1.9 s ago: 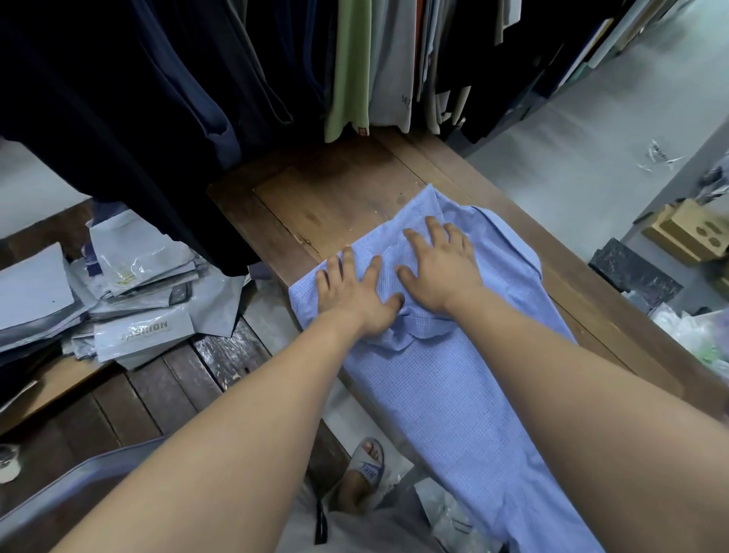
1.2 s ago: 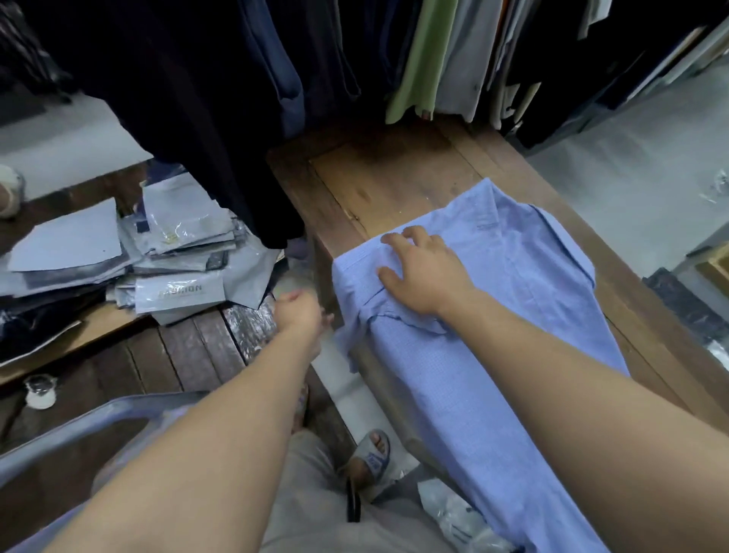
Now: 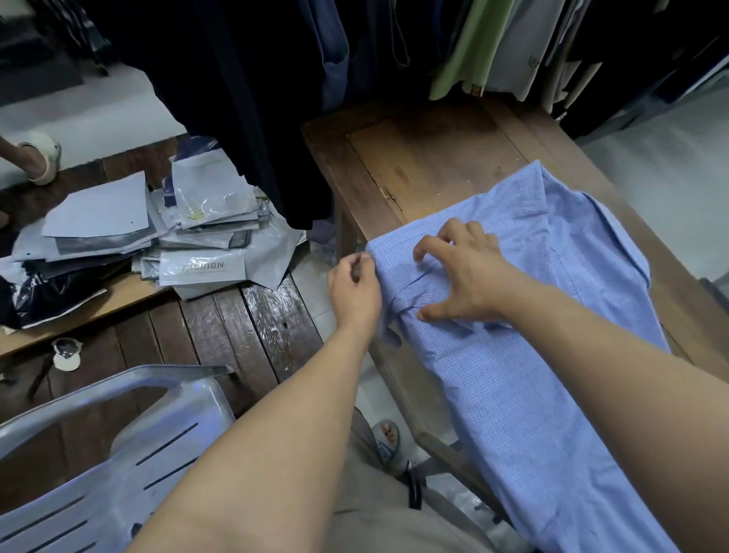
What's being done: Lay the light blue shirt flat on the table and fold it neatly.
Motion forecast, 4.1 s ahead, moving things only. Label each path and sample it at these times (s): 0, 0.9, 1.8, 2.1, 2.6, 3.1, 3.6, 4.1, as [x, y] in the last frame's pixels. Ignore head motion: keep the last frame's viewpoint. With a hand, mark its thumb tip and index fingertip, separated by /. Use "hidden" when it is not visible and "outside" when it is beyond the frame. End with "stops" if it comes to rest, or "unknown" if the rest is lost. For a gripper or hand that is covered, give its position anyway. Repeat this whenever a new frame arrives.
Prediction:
light blue checked shirt: [535, 331] [545, 349] [548, 344] [547, 344] [549, 345] [543, 340] [527, 349] [513, 342]
left hand: [364, 254]/[369, 258] [360, 256]/[366, 261] [381, 316]/[386, 307] [373, 311]/[378, 312] [372, 304]/[378, 313] [370, 250]/[411, 268] [403, 217]/[390, 211] [484, 197]/[474, 191]
right hand: [417, 314]/[417, 261] [476, 316]/[456, 308] [418, 328]/[423, 326] [426, 329]/[422, 326] [406, 314]/[410, 288] [434, 297]/[464, 253] [505, 278]/[520, 258] [554, 287]/[543, 274]

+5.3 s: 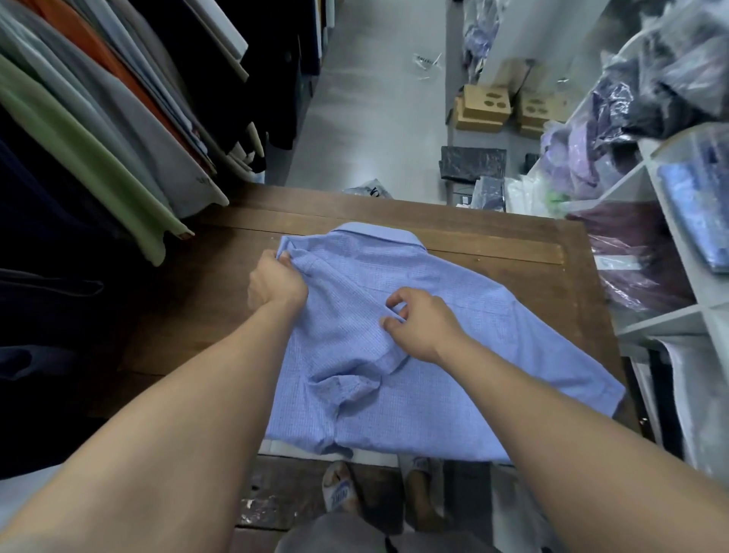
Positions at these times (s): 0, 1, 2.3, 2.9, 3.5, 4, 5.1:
light blue checked shirt: [393, 359] [388, 354] [398, 368] [387, 359] [409, 362] [401, 359] [382, 350]
left hand: [280, 252]/[282, 264] [343, 273]/[308, 251] [332, 427]/[343, 407] [343, 376]/[327, 349] [414, 355]/[390, 328] [465, 395]/[444, 347] [467, 328]/[457, 344]
right hand: [382, 313]/[388, 301] [396, 322]/[404, 323] [407, 338]/[405, 322] [397, 351]/[384, 332] [501, 347]/[509, 318] [561, 386]/[586, 365] [443, 358]/[445, 355]

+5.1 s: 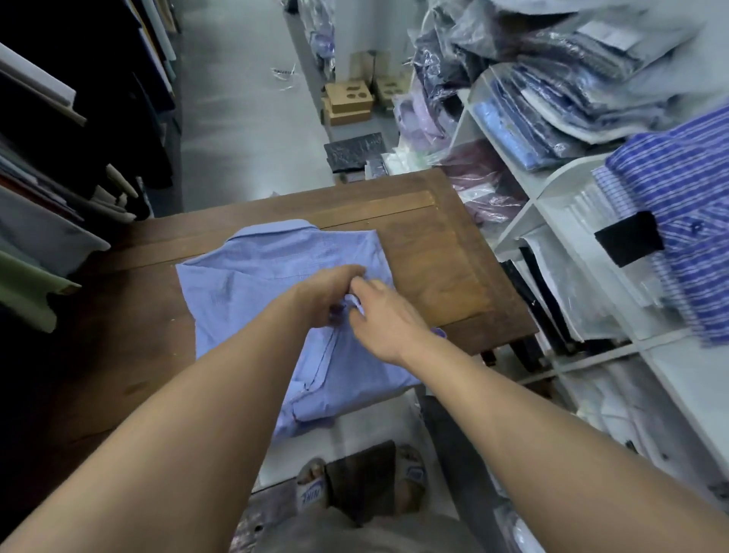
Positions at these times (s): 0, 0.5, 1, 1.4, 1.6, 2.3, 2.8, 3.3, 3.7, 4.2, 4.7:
light blue checked shirt: [302, 319] [306, 328] [306, 328] [305, 328] [302, 331] [298, 335] [297, 331] [298, 323] stops
right hand: [350, 303]/[353, 301] [459, 359]/[456, 351] [443, 390]/[444, 394] [414, 433]/[422, 396] [401, 414]/[405, 392] [388, 399]/[391, 390] [388, 371]/[397, 352] [379, 363]/[387, 349] [380, 352]/[382, 326] [380, 349]/[380, 330] [395, 340]/[393, 318]

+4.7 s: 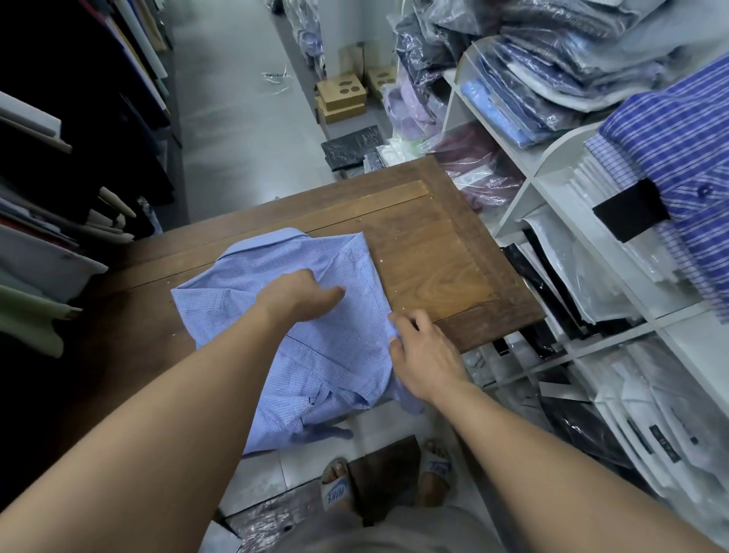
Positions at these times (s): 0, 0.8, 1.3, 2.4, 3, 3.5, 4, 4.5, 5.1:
light blue checked shirt: [296, 331] [299, 335] [299, 332] [300, 326] [300, 333] [306, 344] [295, 344] [300, 348] [302, 350]
left hand: [339, 286]/[312, 290] [309, 311]/[305, 305] [321, 306]/[315, 305] [340, 265]/[333, 246] [320, 330]/[306, 314] [289, 342]/[280, 329] [427, 417]/[411, 415] [390, 410]/[392, 412] [375, 408]/[376, 424]
right hand: [393, 338]/[390, 315] [390, 337]/[403, 346] [386, 338]/[398, 331] [407, 346]/[416, 335] [414, 365]/[430, 372] [359, 340]/[322, 313] [343, 341]/[312, 293] [335, 286]/[342, 269] [314, 301]/[313, 286]

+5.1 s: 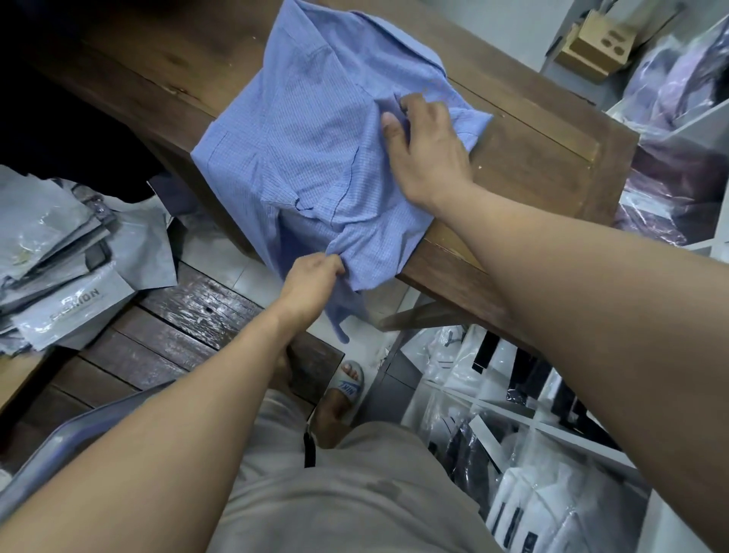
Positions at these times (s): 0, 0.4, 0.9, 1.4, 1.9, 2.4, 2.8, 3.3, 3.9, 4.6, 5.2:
light blue checked shirt: [336, 148] [333, 147] [337, 146] [352, 160] [353, 157] [354, 160] [360, 157] [363, 143] [353, 143] [354, 137] [345, 136]
left hand: [341, 265]/[328, 275] [331, 261]/[326, 278] [315, 238]/[317, 248] [343, 262]/[333, 276] [360, 271]/[338, 291] [379, 224]/[348, 252] [398, 135]/[380, 127] [374, 104]/[354, 109] [356, 122]/[350, 90] [360, 141]/[352, 69] [337, 146]/[327, 125]
right hand: [389, 117]/[402, 111] [382, 147]/[413, 91] [450, 152]/[454, 105] [489, 130]/[482, 113] [486, 85]/[486, 109] [480, 78]/[481, 106] [449, 142]/[453, 151] [390, 205]/[425, 159] [367, 206]/[421, 179] [343, 181]/[411, 149] [336, 277]/[350, 300]

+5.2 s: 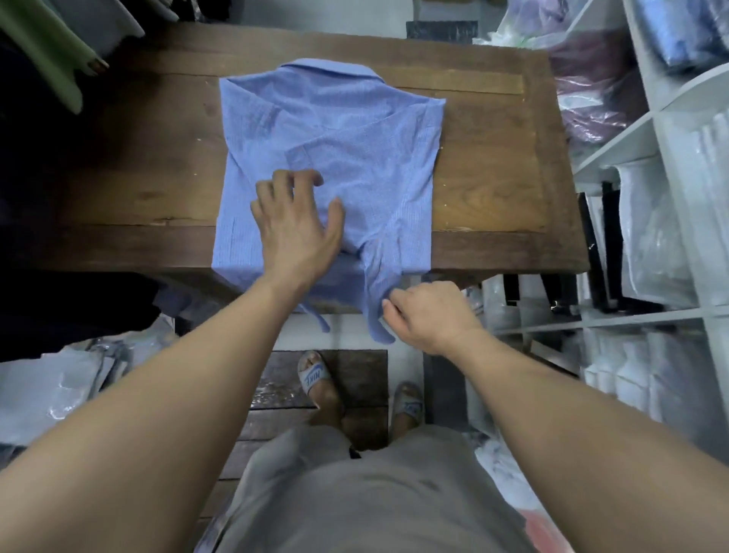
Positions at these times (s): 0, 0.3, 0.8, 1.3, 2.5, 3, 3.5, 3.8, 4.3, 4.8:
light blue checked shirt: [330, 182] [330, 182] [321, 178] [320, 184] [325, 188] [317, 175] [314, 173] [319, 174] [321, 179] [328, 182]
left hand: [334, 199]/[313, 185] [361, 308]/[344, 307] [373, 303]/[379, 302] [366, 302]/[366, 307] [356, 289]/[356, 295] [341, 300]/[340, 293] [292, 309]/[277, 302] [304, 287]/[271, 276] [302, 310]/[291, 316] [296, 336]/[288, 343]
right hand: [384, 301]/[402, 311] [411, 333]/[413, 323] [384, 297]/[387, 284] [376, 309]/[388, 282] [407, 289]/[407, 296] [372, 294]/[382, 292] [354, 314]/[361, 309] [362, 322]/[360, 314] [364, 325]/[368, 318] [371, 338]/[371, 341]

